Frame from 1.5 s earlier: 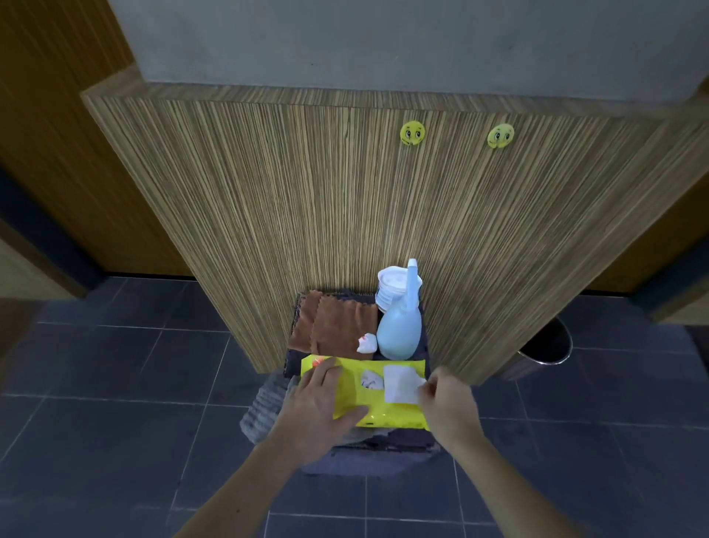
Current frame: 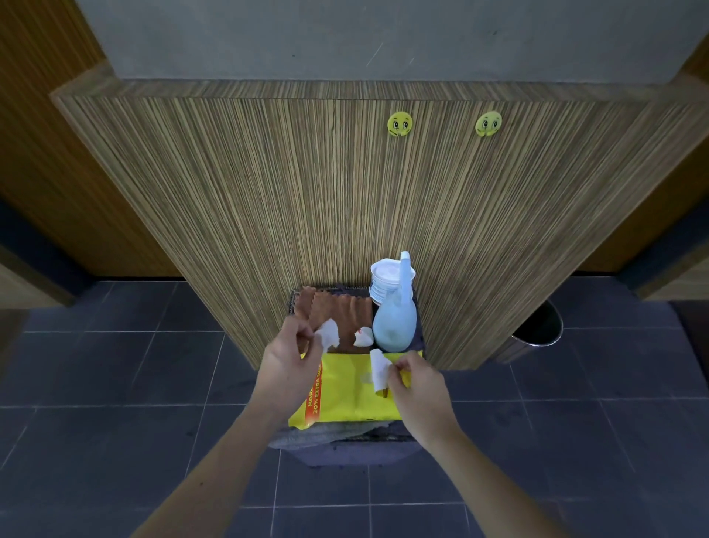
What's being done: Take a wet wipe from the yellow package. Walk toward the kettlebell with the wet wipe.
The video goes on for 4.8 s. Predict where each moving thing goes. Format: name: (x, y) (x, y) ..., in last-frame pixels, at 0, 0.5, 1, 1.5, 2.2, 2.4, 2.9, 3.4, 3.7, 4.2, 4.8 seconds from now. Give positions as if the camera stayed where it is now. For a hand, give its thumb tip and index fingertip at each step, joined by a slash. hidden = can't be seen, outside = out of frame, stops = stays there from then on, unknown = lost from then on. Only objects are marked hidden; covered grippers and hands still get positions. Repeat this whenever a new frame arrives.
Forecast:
white wet wipe: (328, 334) (325, 333) (384, 343) outside hidden hidden hidden hidden hidden hidden outside
yellow wet wipe package: (354, 389) (360, 384) (410, 393) (527, 446) hidden hidden hidden hidden hidden hidden hidden
left hand: (315, 335)/(310, 341) (309, 314)/(303, 321) (376, 325)/(384, 321) outside unknown
right hand: (393, 366)/(395, 378) (323, 437)/(343, 391) (378, 436)/(391, 383) outside unknown

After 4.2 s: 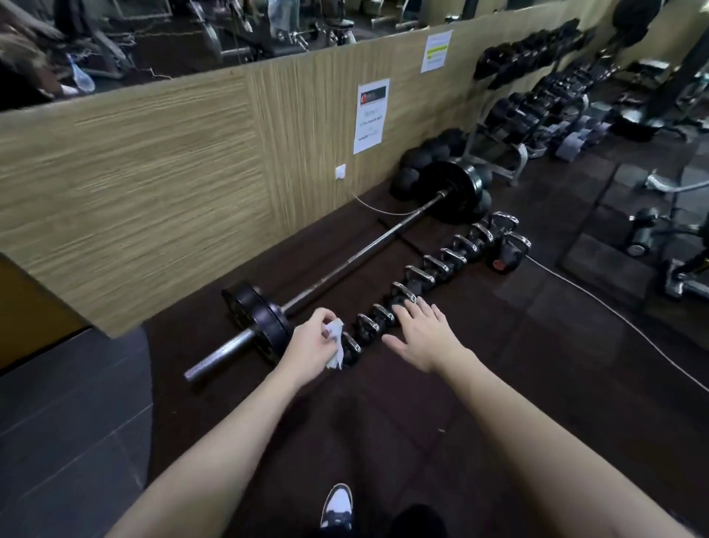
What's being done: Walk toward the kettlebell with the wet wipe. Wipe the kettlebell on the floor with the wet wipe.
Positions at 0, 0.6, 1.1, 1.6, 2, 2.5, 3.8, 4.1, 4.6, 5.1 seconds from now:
white wet wipe: (335, 343) (376, 286) (357, 309) (337, 327) (352, 339) (358, 346) (342, 333) (360, 348) (345, 331) (343, 333)
left hand: (328, 343)/(335, 327) (370, 280)/(373, 288) (356, 307)/(359, 315) (348, 325)/(345, 329) (350, 333)/(343, 328) (357, 338)/(342, 333) (341, 327)/(338, 332) (363, 343)/(352, 335) (351, 329)/(340, 324) (346, 328)/(347, 331)
right hand: (384, 334)/(397, 304) (422, 275)/(412, 259) (385, 299)/(375, 290) (362, 339)/(353, 327) (358, 353)/(347, 340) stops

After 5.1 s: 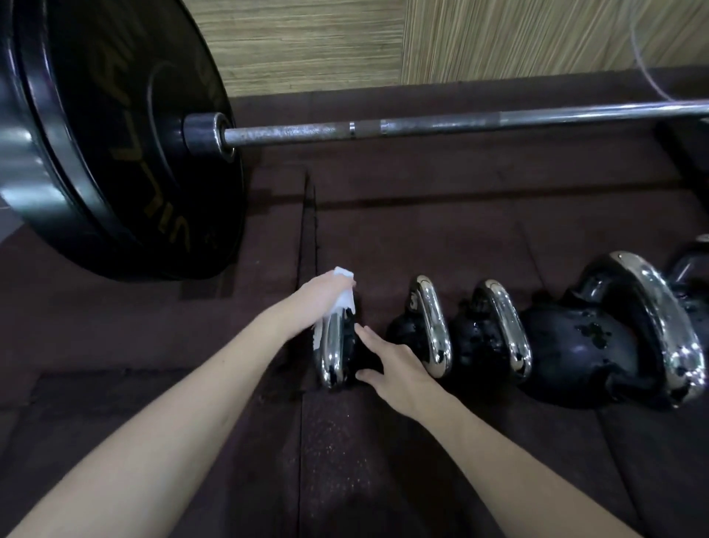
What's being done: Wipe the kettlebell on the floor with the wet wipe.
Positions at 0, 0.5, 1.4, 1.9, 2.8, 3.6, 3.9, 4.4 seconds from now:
white wet wipe: (341, 296) (338, 320) (343, 285) (342, 383) (433, 270) (448, 347) (444, 273) (454, 320)
left hand: (355, 288)/(357, 300) (348, 303)/(333, 283) (349, 265)/(340, 277) (357, 371)/(342, 326) (440, 278)/(441, 254) (458, 383)/(468, 348) (448, 272)/(458, 273) (447, 317)/(447, 290)
right hand: (359, 373)/(357, 323) (342, 389)/(356, 318) (343, 388)/(357, 320) (347, 382)/(356, 320) (410, 403)/(444, 332) (420, 409)/(433, 339) (423, 418)/(439, 333) (422, 418)/(434, 336)

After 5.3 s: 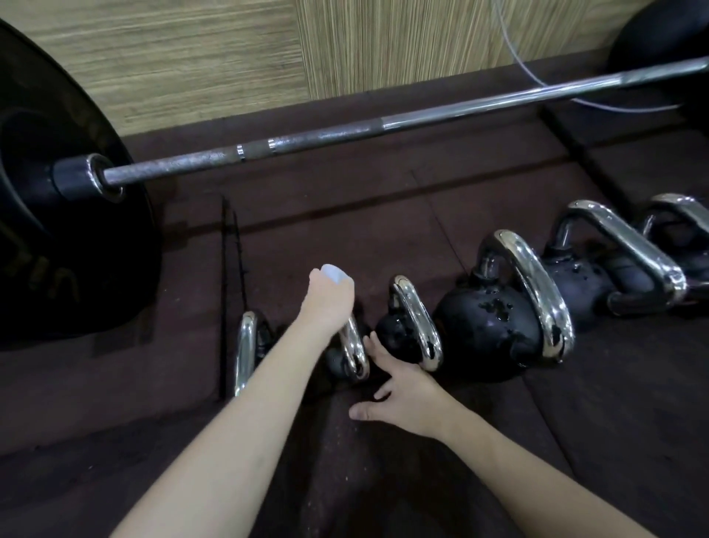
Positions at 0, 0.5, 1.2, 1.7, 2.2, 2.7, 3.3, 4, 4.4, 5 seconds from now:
white wet wipe: (333, 274) (358, 341) (345, 269) (377, 361) (328, 254) (431, 285) (439, 340) (422, 279) (437, 345) (436, 362)
left hand: (344, 285)/(326, 279) (372, 354)/(343, 315) (342, 286)/(333, 278) (371, 387)/(372, 338) (327, 256)/(320, 275) (434, 280)/(444, 299) (445, 351)/(434, 328) (411, 272)/(409, 291) (427, 351)/(437, 326) (436, 378)/(438, 337)
right hand: (349, 423)/(363, 336) (359, 412)/(355, 341) (354, 428)/(364, 340) (361, 417)/(363, 383) (377, 439)/(372, 347) (422, 447)/(436, 332) (425, 421)/(427, 327) (425, 379)/(426, 331) (425, 382)/(421, 338) (421, 382)/(417, 337)

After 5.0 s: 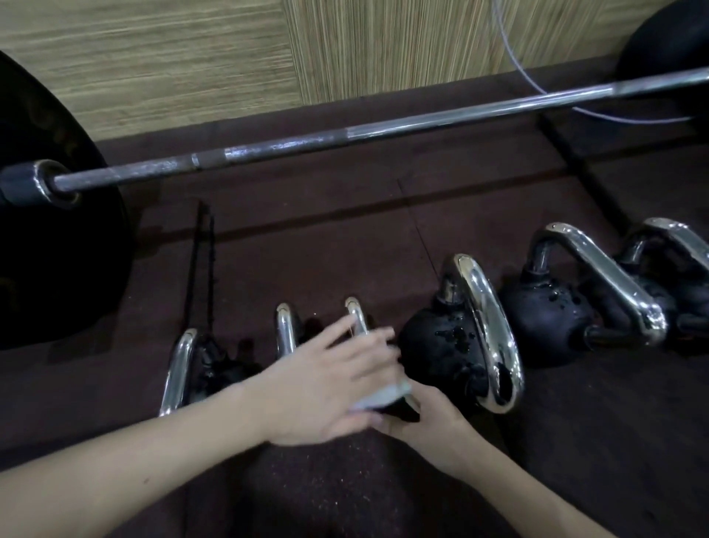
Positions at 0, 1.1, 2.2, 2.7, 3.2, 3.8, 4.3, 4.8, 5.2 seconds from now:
white wet wipe: (382, 395) (372, 300) (406, 245) (506, 291) (513, 368) (508, 270) (505, 264) (520, 389) (500, 265)
left hand: (377, 414)/(389, 366) (371, 289)/(363, 307) (392, 233)/(405, 249) (497, 262)/(494, 284) (511, 391)/(516, 356) (501, 268)/(527, 277) (494, 253)/(527, 270) (496, 406)/(507, 375) (485, 245)/(497, 271)
right hand: (367, 415)/(373, 363) (369, 427)/(383, 354) (484, 456)/(491, 427) (479, 411)/(495, 318) (480, 408)/(493, 315) (482, 412)/(492, 316) (480, 411)/(494, 316) (481, 401)/(497, 317) (483, 411)/(494, 316)

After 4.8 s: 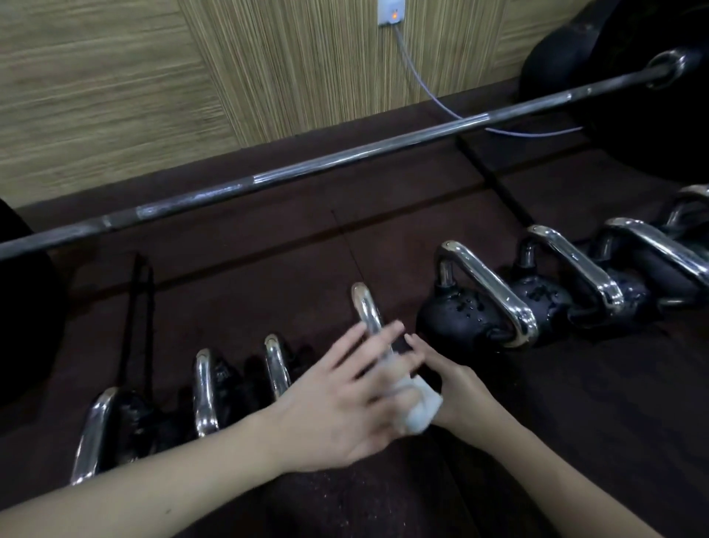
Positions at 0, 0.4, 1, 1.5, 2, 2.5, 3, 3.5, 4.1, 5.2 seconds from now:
white wet wipe: (417, 402) (385, 289) (424, 418) (379, 278) (413, 414) (377, 278) (469, 229) (499, 284) (513, 317) (456, 257)
left hand: (394, 422)/(406, 390) (370, 273)/(384, 295) (393, 430)/(410, 404) (366, 267)/(388, 286) (393, 406)/(405, 377) (362, 281)/(362, 304) (449, 215)/(459, 231) (498, 271)/(504, 246) (520, 304)/(503, 296) (471, 232)/(447, 262)
right hand: (397, 417)/(405, 334) (399, 427)/(405, 333) (402, 401)/(406, 335) (400, 429)/(405, 333) (400, 411)/(405, 335) (398, 425)/(409, 332) (474, 385)/(496, 344) (475, 364)/(495, 300) (475, 362)/(489, 306) (477, 363)/(491, 297)

